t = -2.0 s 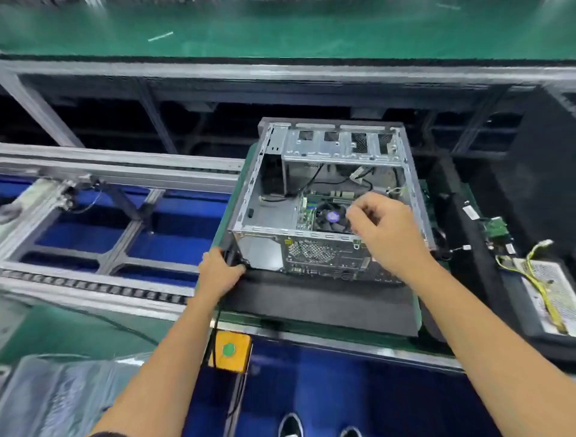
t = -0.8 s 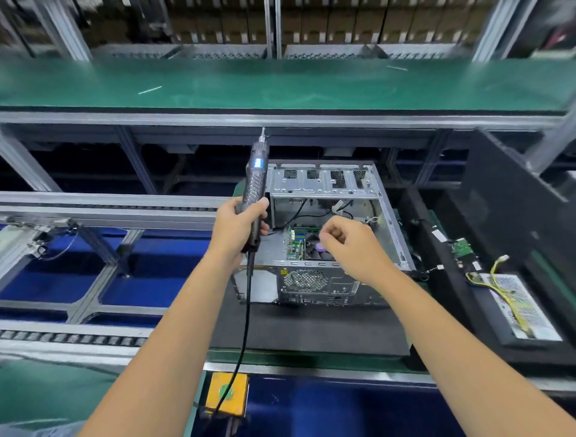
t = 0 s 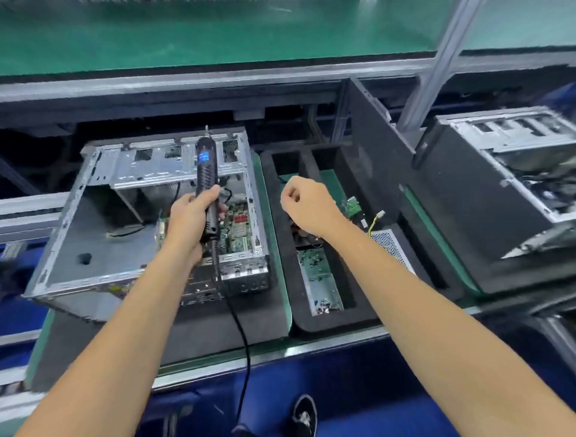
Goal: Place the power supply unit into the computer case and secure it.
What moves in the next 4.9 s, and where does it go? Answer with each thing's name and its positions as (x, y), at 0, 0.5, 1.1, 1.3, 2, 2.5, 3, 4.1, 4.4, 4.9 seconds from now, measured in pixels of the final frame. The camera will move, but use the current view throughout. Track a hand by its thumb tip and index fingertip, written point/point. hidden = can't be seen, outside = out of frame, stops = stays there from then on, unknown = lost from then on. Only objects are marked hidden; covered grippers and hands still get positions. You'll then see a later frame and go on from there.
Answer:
black electric screwdriver: (208, 183) (273, 158) (307, 180) (302, 176) (252, 149) (50, 140) outside outside (16, 179) (33, 244)
grey power supply unit: (392, 250) (392, 250) (383, 266) (385, 265) (359, 186) (156, 148) (29, 217) (87, 202) (129, 157) (126, 156)
left hand: (218, 185)/(220, 197) (281, 164)/(273, 171) (317, 183)/(310, 189) (312, 181)/(305, 188) (266, 166)/(262, 170) (102, 155)/(102, 164) outside (20, 197)/(28, 206) (59, 184)/(56, 192) (54, 249)/(45, 263)
right hand: (286, 193)/(286, 201) (345, 222)/(361, 207) (364, 262)/(387, 229) (365, 261)/(385, 234) (339, 172)/(377, 123) (140, 116)/(199, 74) (21, 181)/(101, 151) (96, 155)/(145, 155) (161, 117)/(177, 126) (159, 117)/(175, 124)

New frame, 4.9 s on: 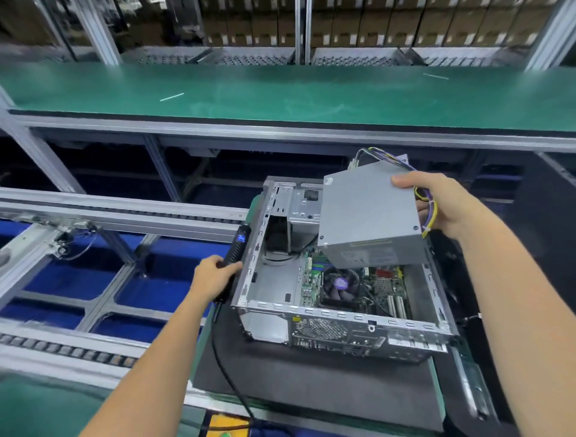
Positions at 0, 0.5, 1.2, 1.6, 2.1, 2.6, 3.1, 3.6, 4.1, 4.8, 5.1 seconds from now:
black electric screwdriver: (233, 257) (236, 292) hidden hidden (234, 301) stops
grey power supply unit: (372, 214) (356, 222) (343, 233) (347, 235) (346, 218) (346, 216) (340, 198) (346, 216) (365, 191) (338, 205) (321, 213)
left hand: (239, 263)/(229, 273) (242, 293)/(243, 298) (241, 287)/(237, 286) (236, 290)/(229, 289) (269, 187)/(267, 201) (333, 194)/(316, 175) (357, 217)/(323, 154) (344, 249)/(378, 187) (337, 187)/(320, 151) (303, 155)/(320, 188) (285, 195)/(302, 212)
right hand: (390, 181)/(393, 186) (373, 188)/(378, 193) (360, 198)/(361, 199) (362, 202)/(367, 201) (375, 184)/(375, 189) (389, 172)/(373, 167) (384, 180)/(383, 189) (385, 168)/(361, 206) (396, 181)/(372, 185) (365, 171)/(358, 182) (318, 163)/(337, 166)

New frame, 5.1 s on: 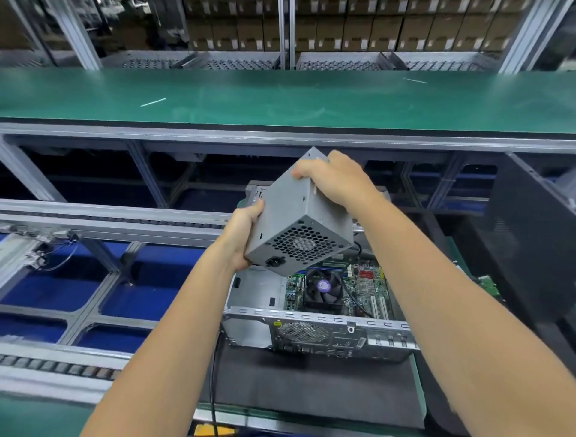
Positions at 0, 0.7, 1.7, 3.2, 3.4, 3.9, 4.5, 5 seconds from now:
grey power supply unit: (300, 216) (273, 254) (269, 278) (260, 281) (259, 283) (267, 295) (267, 295) (268, 289)
left hand: (263, 200)/(282, 216) (237, 192)/(264, 208) (231, 219)/(243, 229) (252, 233)/(262, 236) (254, 238)/(264, 240) (285, 252)/(281, 248) (288, 255)/(280, 250) (287, 251)/(285, 242)
right hand: (293, 167)/(314, 170) (245, 211)/(275, 199) (244, 246)/(270, 238) (255, 247)/(268, 259) (257, 244)/(270, 260) (282, 259)/(283, 259) (288, 273)/(281, 273) (282, 236)/(272, 260)

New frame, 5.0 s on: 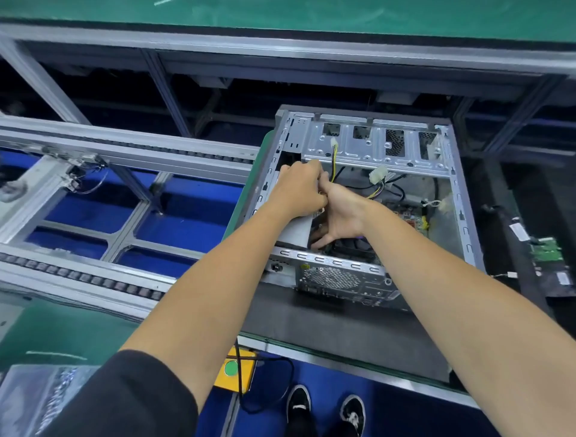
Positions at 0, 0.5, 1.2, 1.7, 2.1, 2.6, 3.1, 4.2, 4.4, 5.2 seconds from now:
grey power supply unit: (295, 230) (296, 228) (284, 221) (283, 217) (284, 215) (292, 212) (295, 208) (287, 215) stops
left hand: (321, 190)/(319, 179) (314, 183)/(321, 171) (296, 162)/(312, 158) (306, 150)/(317, 156) (310, 143)/(318, 151) (317, 140)/(325, 151) (324, 142)/(329, 153) (284, 158)/(277, 138) (289, 163)/(269, 160) (294, 154)/(283, 139)
right hand: (316, 171)/(301, 199) (311, 168)/(305, 183) (283, 243)/(287, 176) (285, 240)/(290, 178) (286, 238)/(288, 174) (291, 232)/(290, 163) (293, 224)/(297, 158) (275, 184)/(288, 162) (265, 187)/(284, 175) (296, 170)/(292, 174)

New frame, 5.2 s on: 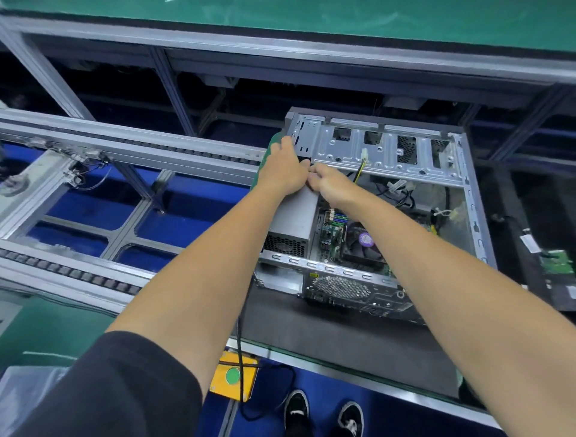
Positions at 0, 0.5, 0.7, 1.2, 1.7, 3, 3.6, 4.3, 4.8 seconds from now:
grey power supply unit: (294, 217) (294, 222) (294, 221) (292, 216) (293, 218) (292, 231) stops
left hand: (305, 158)/(293, 142) (296, 166)/(299, 150) (295, 167)/(299, 150) (302, 162)/(309, 163) (301, 170)/(302, 168) (302, 175)/(298, 184) (304, 176)/(300, 186) (302, 177)/(300, 184) (311, 174)/(297, 188)
right hand: (306, 174)/(302, 178) (306, 185)/(312, 187) (312, 189)/(310, 187) (304, 175)/(301, 183) (308, 169)/(304, 189) (311, 174)/(312, 201) (313, 176)/(325, 192) (309, 177)/(302, 181) (323, 186)/(323, 197)

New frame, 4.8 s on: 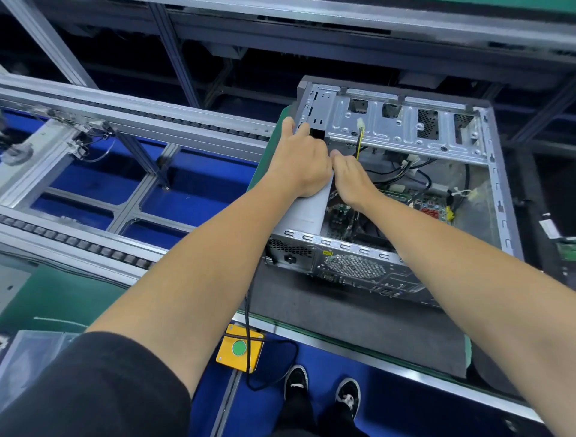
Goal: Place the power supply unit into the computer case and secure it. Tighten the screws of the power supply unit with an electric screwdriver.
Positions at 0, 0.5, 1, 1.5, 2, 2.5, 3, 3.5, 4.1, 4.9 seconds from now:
left hand: (327, 146)/(312, 160) (318, 138)/(309, 155) (319, 142)/(314, 160) (315, 145)/(311, 161) (270, 146)/(282, 139) (249, 189)/(254, 188) (345, 152)/(363, 152) (506, 184)/(504, 191) (549, 195)/(537, 204) (546, 195)/(534, 204)
right hand: (338, 160)/(338, 172) (326, 143)/(337, 179) (324, 157)/(315, 178) (335, 163)/(329, 174) (298, 161)/(301, 164) (291, 167)/(288, 173) (370, 174)/(371, 186) outside (508, 302)/(511, 302) (501, 292)/(492, 288)

